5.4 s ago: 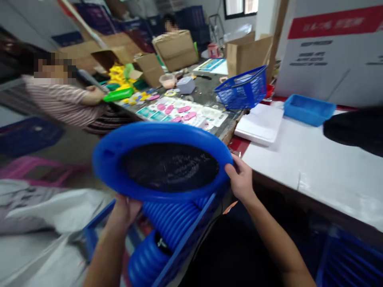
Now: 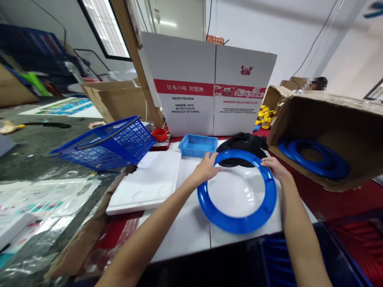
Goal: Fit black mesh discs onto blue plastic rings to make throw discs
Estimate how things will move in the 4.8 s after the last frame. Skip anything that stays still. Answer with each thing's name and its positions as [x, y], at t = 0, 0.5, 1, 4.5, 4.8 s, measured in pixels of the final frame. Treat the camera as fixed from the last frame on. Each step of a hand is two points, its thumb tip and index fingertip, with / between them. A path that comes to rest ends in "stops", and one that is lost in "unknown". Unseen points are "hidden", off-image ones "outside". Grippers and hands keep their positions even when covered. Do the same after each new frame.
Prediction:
blue plastic ring: [237, 191] [221, 214] [226, 208] hidden hidden
black mesh disc with Throw Ball logo: hidden hidden [257, 154] [249, 167] [249, 167]
left hand: [221, 166]/[218, 153] [211, 182]/[216, 171] [210, 180]/[213, 171] [224, 179]/[227, 177] [212, 161]/[218, 164]
right hand: [260, 164]/[262, 164] [252, 158]/[250, 158] [268, 152]/[266, 150] unknown

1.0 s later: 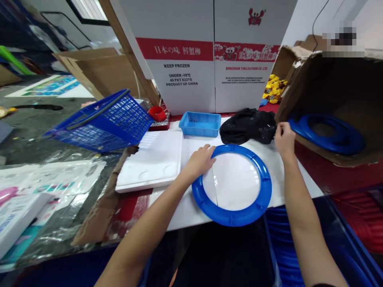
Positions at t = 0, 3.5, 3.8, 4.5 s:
black mesh disc with Throw Ball logo: [265, 129] [257, 144] [257, 144] [264, 145]
left hand: [214, 158]/[217, 149] [229, 157]/[232, 155] [215, 138]/[222, 141] [212, 153]/[216, 150]

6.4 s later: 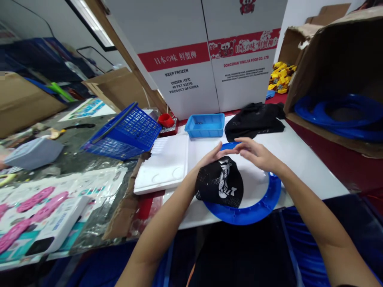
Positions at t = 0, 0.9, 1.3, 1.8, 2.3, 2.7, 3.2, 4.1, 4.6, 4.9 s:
blue plastic ring with pegs: [241, 183] [241, 183] [241, 183] [241, 183] [241, 183] [241, 183] [241, 183] [241, 183] [236, 188] [237, 197]
black mesh disc with Throw Ball logo: [220, 183] [213, 182] [226, 178] [228, 170] [248, 187] [247, 190] [236, 179] [235, 183] [236, 183] [235, 189]
left hand: [222, 140]/[237, 153] [226, 157]/[224, 160] [225, 158]/[230, 149] [239, 198]/[238, 181] [253, 199]/[251, 197] [236, 173]/[230, 173] [217, 169]/[218, 162] [249, 207]/[249, 172] [226, 212]/[245, 182] [236, 183]/[240, 174]
right hand: [240, 155]/[234, 141] [267, 181]/[251, 178] [235, 167]/[228, 147] [241, 155]/[233, 151] [255, 171]/[246, 166] [259, 175]/[252, 172] [251, 161]/[247, 163] [254, 150]/[258, 152] [254, 156]/[248, 148] [258, 168]/[261, 165]

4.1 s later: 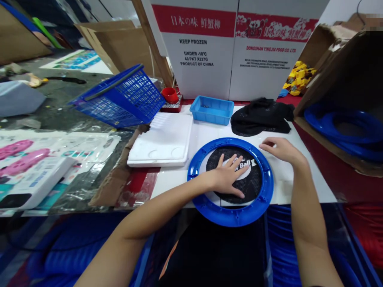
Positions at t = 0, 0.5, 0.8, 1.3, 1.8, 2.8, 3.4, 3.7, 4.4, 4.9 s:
blue plastic ring with pegs: [230, 181] [237, 180] [235, 187] stops
black mesh disc with Throw Ball logo: [235, 175] [236, 175] [234, 179] [234, 181] [233, 184] [232, 179] [233, 178] stops
left hand: [244, 199]/[249, 166] [220, 200]/[243, 175] [236, 174]/[240, 167] [235, 166]/[235, 165] [236, 160]/[237, 161] [231, 146]/[234, 149] [230, 148]/[235, 148] stops
right hand: [259, 146]/[262, 149] [256, 152]/[251, 142] [259, 164]/[262, 162] [241, 159]/[236, 157] [243, 158]/[240, 160] [243, 151]/[238, 152] [246, 150]/[235, 147] stops

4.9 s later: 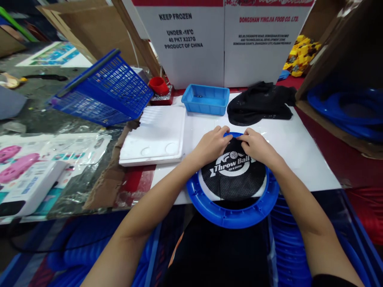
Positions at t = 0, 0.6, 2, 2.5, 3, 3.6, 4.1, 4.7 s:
blue plastic ring with pegs: [232, 180] [237, 173] [238, 167] [238, 166] [239, 172] [230, 194] stops
black mesh disc with Throw Ball logo: [233, 168] [232, 162] [233, 166] [233, 167] [234, 171] [228, 180] stops
left hand: [228, 142]/[231, 140] [227, 183]/[231, 181] [233, 203]/[236, 205] [233, 204]/[237, 206] [225, 180]/[220, 169] [224, 157]/[225, 154] [225, 163]/[219, 162] [223, 150]/[222, 149]
right hand: [243, 141]/[235, 139] [245, 151]/[238, 140] [247, 204]/[238, 208] [247, 206]/[242, 209] [247, 215]/[236, 215] [230, 155]/[227, 156] [230, 157]/[227, 159] [227, 146]/[229, 149]

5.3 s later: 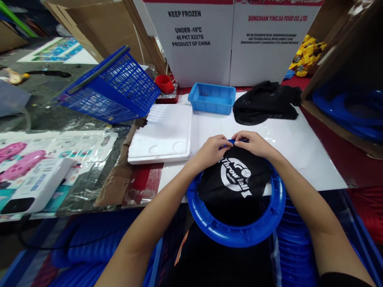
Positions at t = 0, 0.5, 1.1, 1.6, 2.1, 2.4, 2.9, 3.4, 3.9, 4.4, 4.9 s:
blue plastic ring with pegs: [236, 193] [234, 193] [242, 173] [234, 175] [242, 193] [243, 195] [242, 195] [241, 195] [246, 199] [245, 183] [247, 186]
black mesh disc with Throw Ball logo: [235, 176] [234, 175] [238, 164] [233, 172] [241, 186] [242, 187] [241, 186] [240, 186] [244, 187] [241, 181] [244, 178]
left hand: [229, 147]/[235, 148] [227, 146]/[232, 149] [217, 143]/[215, 137] [244, 177]/[250, 171] [248, 152]/[248, 151] [247, 147]/[248, 148] [246, 146]/[246, 148] [246, 147]/[246, 148] [241, 151]/[245, 148] [238, 154]/[237, 150] [230, 144]/[230, 143]
right hand: [236, 143]/[237, 145] [233, 143]/[233, 144] [269, 159]/[272, 161] [255, 159]/[257, 160] [252, 158]/[252, 158] [253, 151]/[255, 154] [253, 145]/[251, 148] [253, 145]/[251, 148] [256, 147]/[253, 147] [241, 152]/[234, 152] [250, 140]/[250, 143]

